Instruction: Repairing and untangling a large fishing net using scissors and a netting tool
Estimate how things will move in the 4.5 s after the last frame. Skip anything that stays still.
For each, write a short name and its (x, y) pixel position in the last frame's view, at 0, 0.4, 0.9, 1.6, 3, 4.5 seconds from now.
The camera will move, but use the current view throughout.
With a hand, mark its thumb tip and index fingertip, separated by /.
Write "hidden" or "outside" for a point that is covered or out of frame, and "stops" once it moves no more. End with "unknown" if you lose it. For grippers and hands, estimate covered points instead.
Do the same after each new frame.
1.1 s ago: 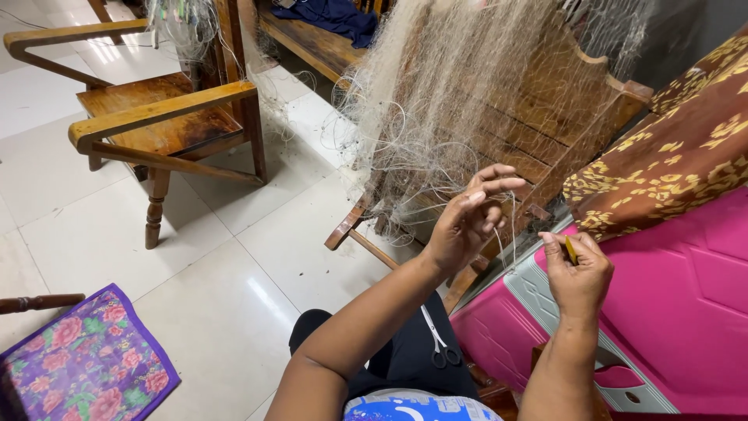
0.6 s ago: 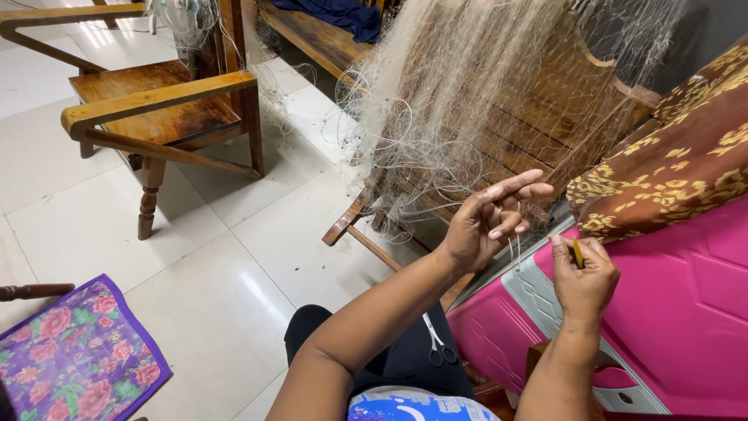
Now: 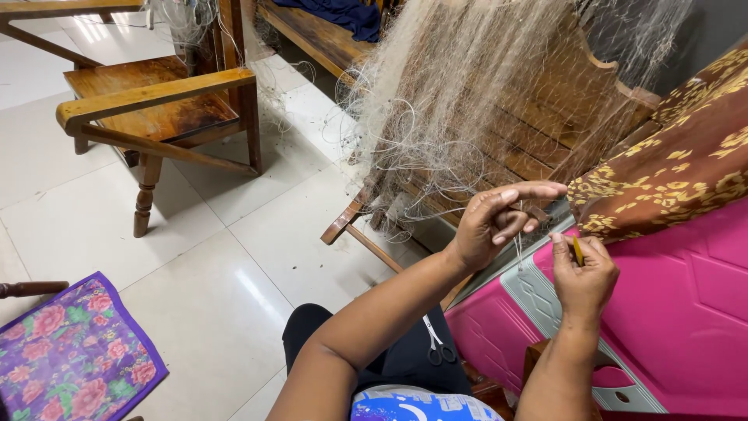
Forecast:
yellow netting needle: (577, 251) (580, 252) (578, 252) (579, 252) (587, 276) (593, 265)
left hand: (514, 191)/(555, 194) (543, 210)/(570, 174) (546, 224)/(578, 205) (543, 222)/(570, 181) (444, 167)/(464, 125) (489, 224)/(491, 207)
right hand: (556, 233)/(557, 240) (566, 240)/(563, 245) (559, 240)/(560, 240) (567, 242)/(564, 251) (552, 257)/(558, 251) (545, 251)/(553, 243)

